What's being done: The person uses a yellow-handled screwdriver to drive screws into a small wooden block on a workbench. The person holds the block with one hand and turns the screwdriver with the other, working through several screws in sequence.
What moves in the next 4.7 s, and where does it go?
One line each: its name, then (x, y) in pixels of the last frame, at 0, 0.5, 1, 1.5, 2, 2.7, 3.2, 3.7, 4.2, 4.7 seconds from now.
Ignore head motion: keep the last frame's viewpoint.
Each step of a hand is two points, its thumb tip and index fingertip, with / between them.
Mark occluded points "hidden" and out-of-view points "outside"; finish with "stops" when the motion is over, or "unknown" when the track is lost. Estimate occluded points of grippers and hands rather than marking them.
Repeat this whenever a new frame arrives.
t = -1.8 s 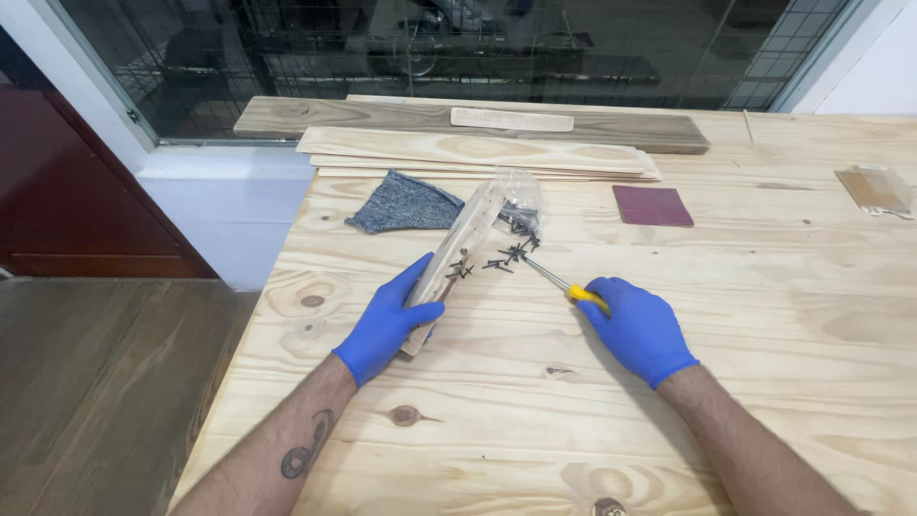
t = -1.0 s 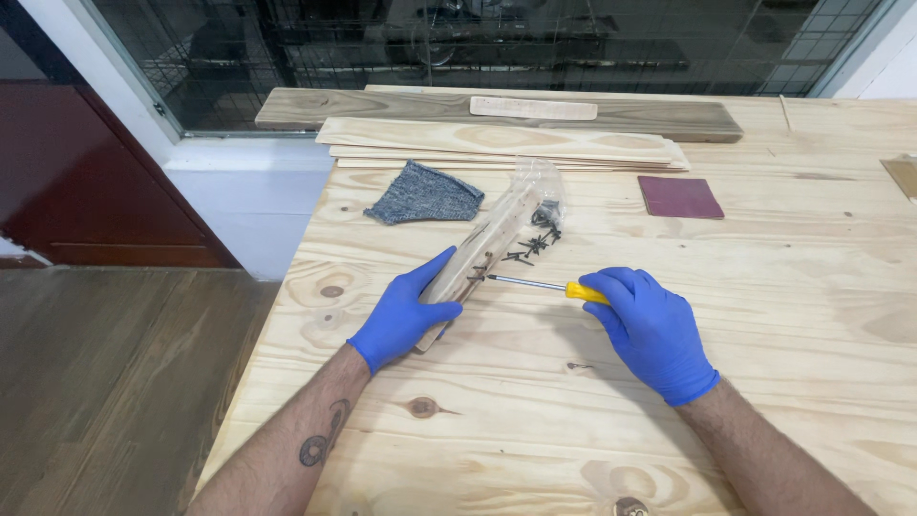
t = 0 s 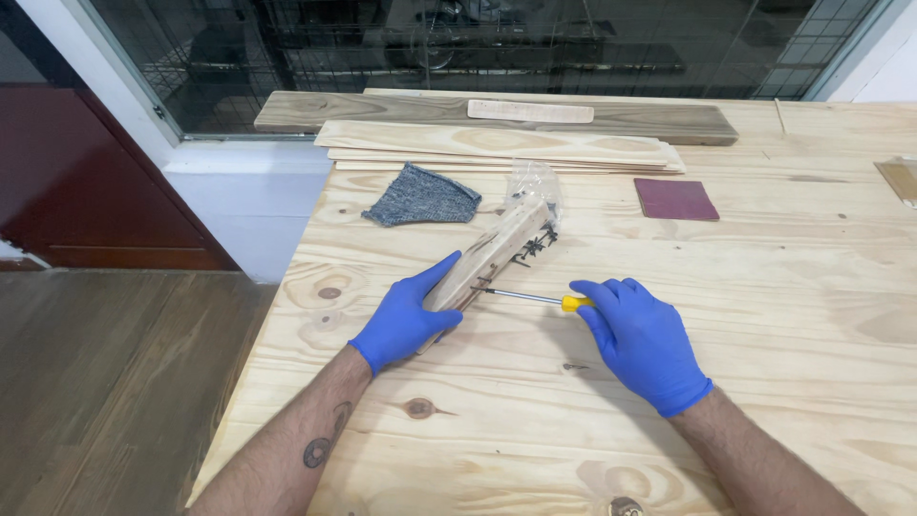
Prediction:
yellow-handled screwdriver: (562, 301) (557, 292) (558, 299) (552, 312) (547, 310) (544, 309) (547, 325) (546, 322) (547, 331) (545, 323)
right hand: (579, 311)/(577, 289) (589, 306)/(585, 287) (592, 314)/(590, 288) (581, 318)/(576, 306) (577, 328)/(570, 303) (569, 332)/(561, 305) (561, 321)/(559, 347) (567, 345)/(558, 321) (558, 331)/(554, 357) (557, 336)/(555, 317)

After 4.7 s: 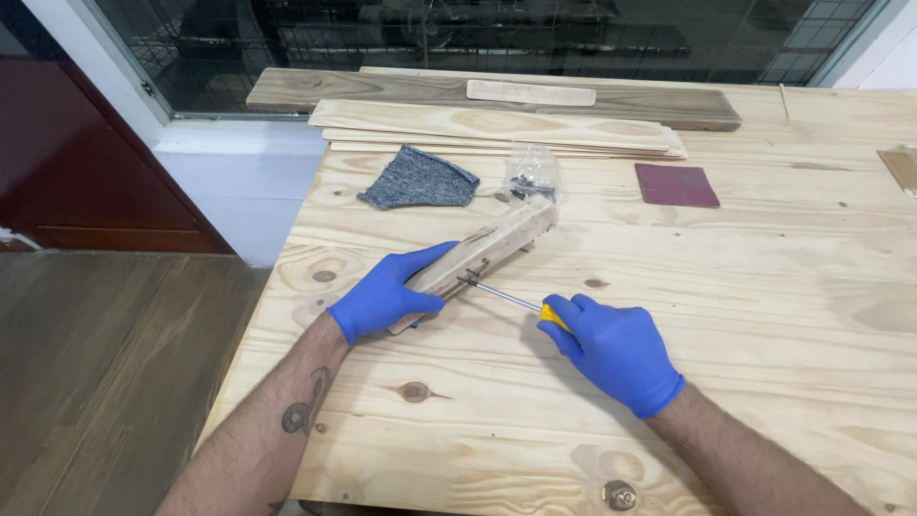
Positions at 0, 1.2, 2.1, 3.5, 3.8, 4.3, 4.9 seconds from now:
yellow-handled screwdriver: (542, 310) (563, 283) (585, 278) (589, 279) (575, 286) (581, 279) (571, 294)
small wooden block: (474, 259) (455, 255) (478, 283) (471, 260) (483, 257) stops
black screw: hidden hidden hidden (496, 286) (496, 286) (488, 280) (479, 273)
left hand: (442, 307)/(457, 247) (444, 288)/(428, 252) (472, 293)/(465, 259) (460, 295)/(475, 283) (470, 301)/(485, 285) (470, 310)/(490, 309) (477, 277)/(477, 271)
right hand: (553, 324)/(551, 305) (569, 291)/(571, 279) (585, 295)/(577, 280) (604, 293)/(595, 273) (592, 299)/(582, 279) (593, 295)/(587, 271) (582, 303)/(573, 284)

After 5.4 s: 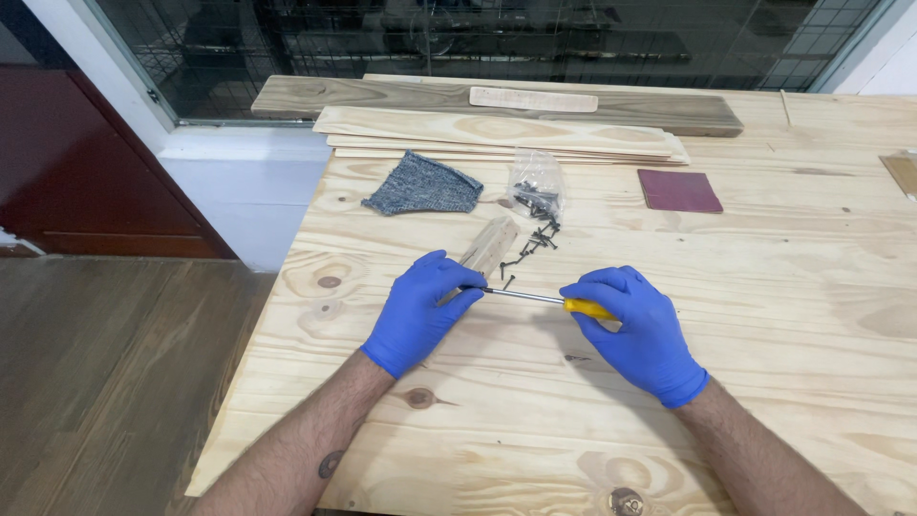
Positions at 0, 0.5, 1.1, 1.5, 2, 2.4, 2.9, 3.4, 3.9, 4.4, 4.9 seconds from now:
yellow-handled screwdriver: (565, 302) (561, 302) (575, 278) (590, 283) (568, 295) (565, 298) (563, 292) (559, 283) (559, 286) stops
black screw: (471, 287) (478, 294) (503, 239) (504, 270) (492, 292) (485, 295) stops
left hand: (479, 290)/(483, 283) (477, 292)/(483, 286) (448, 363)/(469, 264) (456, 358)/(470, 277) (462, 343)/(467, 269) (463, 345)/(468, 269) (457, 350)/(467, 271) unknown
right hand: (579, 310)/(567, 290) (576, 310)/(572, 287) (582, 304)/(586, 278) (606, 299)/(606, 277) (590, 308)/(584, 289) (588, 311)/(581, 290) (603, 302)/(601, 286) (617, 282)/(615, 264) (618, 285)/(615, 269) (618, 283)/(615, 274) (612, 288)/(614, 281)

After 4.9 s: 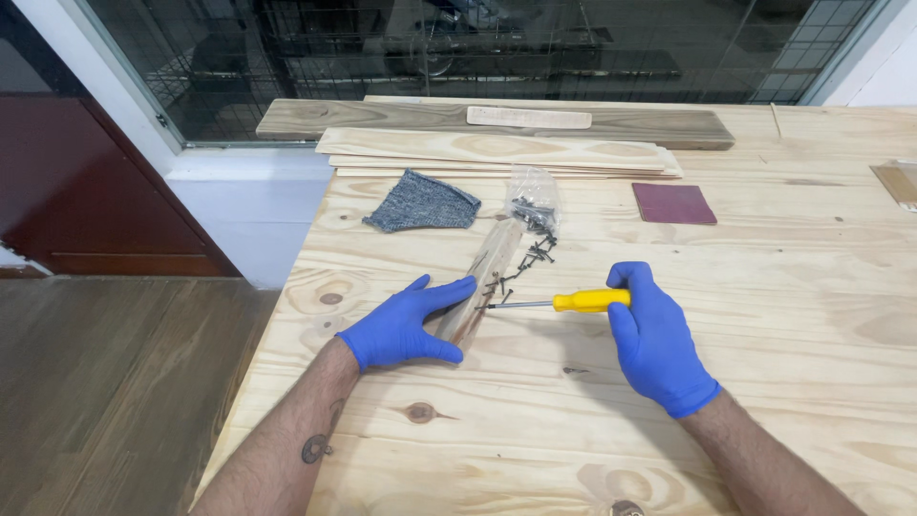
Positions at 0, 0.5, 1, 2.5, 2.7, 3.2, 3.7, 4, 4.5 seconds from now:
right hand: (610, 299)/(612, 292) (604, 291)/(613, 288) (603, 290)/(624, 307) (594, 291)/(595, 275) (589, 302)/(597, 291) (596, 297)/(594, 288) (599, 294)/(598, 281) (595, 293)/(599, 290) (597, 292)/(604, 288)

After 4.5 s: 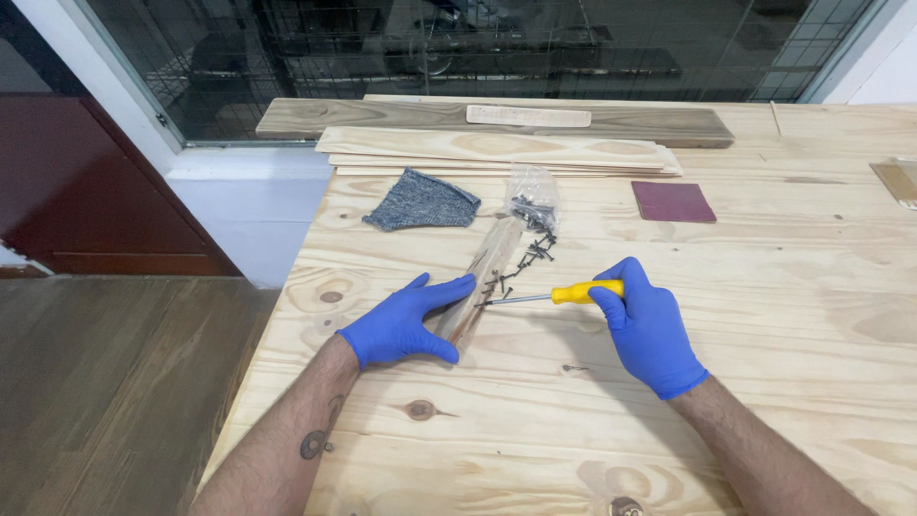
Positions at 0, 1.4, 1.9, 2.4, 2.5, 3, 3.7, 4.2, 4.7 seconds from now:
yellow-handled screwdriver: (553, 295) (551, 294) (551, 295) (551, 297) (568, 281) (598, 250) (574, 271) (569, 290) (563, 294)
black screw: (507, 292) (507, 292) (507, 292) (507, 292) (507, 292) (504, 315) (499, 343) (479, 292) (478, 293)
left hand: (460, 363)/(470, 282) (458, 364)/(468, 282) (458, 365)/(467, 284) (462, 354)/(473, 284) (463, 346)/(478, 283) (511, 357)/(517, 309) (498, 343)/(503, 337) (475, 295)/(476, 291) (469, 292)/(471, 287)
right hand: (596, 289)/(603, 285) (598, 292)/(594, 278) (598, 285)/(593, 271) (600, 286)/(592, 283) (619, 273)/(605, 268) (631, 279)/(613, 260) (625, 284)/(608, 267) (625, 288)/(602, 278) (621, 293)/(596, 285)

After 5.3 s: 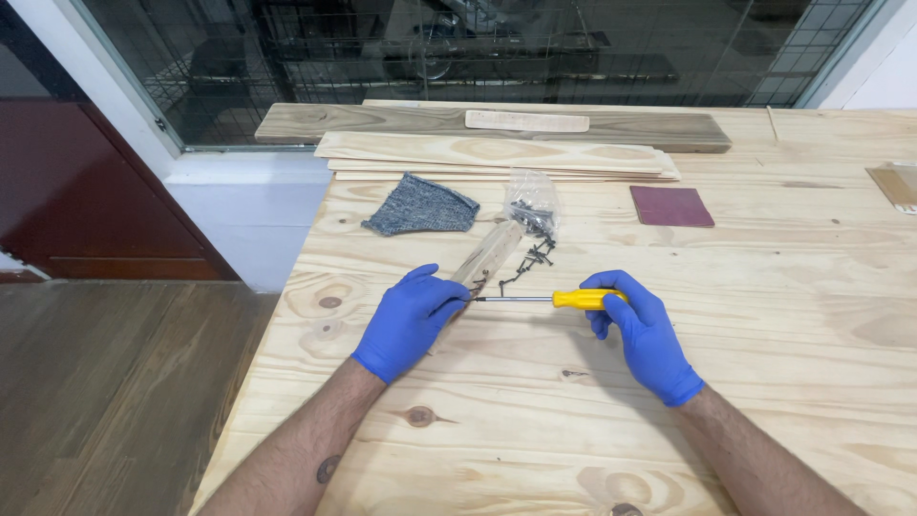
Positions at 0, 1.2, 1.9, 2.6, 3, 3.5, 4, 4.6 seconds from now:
yellow-handled screwdriver: (553, 298) (571, 302) (574, 304) (574, 302) (573, 303) (569, 305) stops
small wooden block: (479, 271) (481, 287) (486, 288) (486, 288) (486, 288) (486, 288) (489, 278) (489, 278)
black screw: (471, 298) (489, 311) (494, 318) (496, 314) (494, 314) (493, 315) (493, 315) (484, 318)
left hand: (463, 300)/(466, 295) (453, 363)/(466, 304) (468, 365)/(479, 298) unknown
right hand: (608, 294)/(583, 293) (624, 292)/(603, 292) (626, 292)/(605, 294) (625, 292)/(606, 292) stops

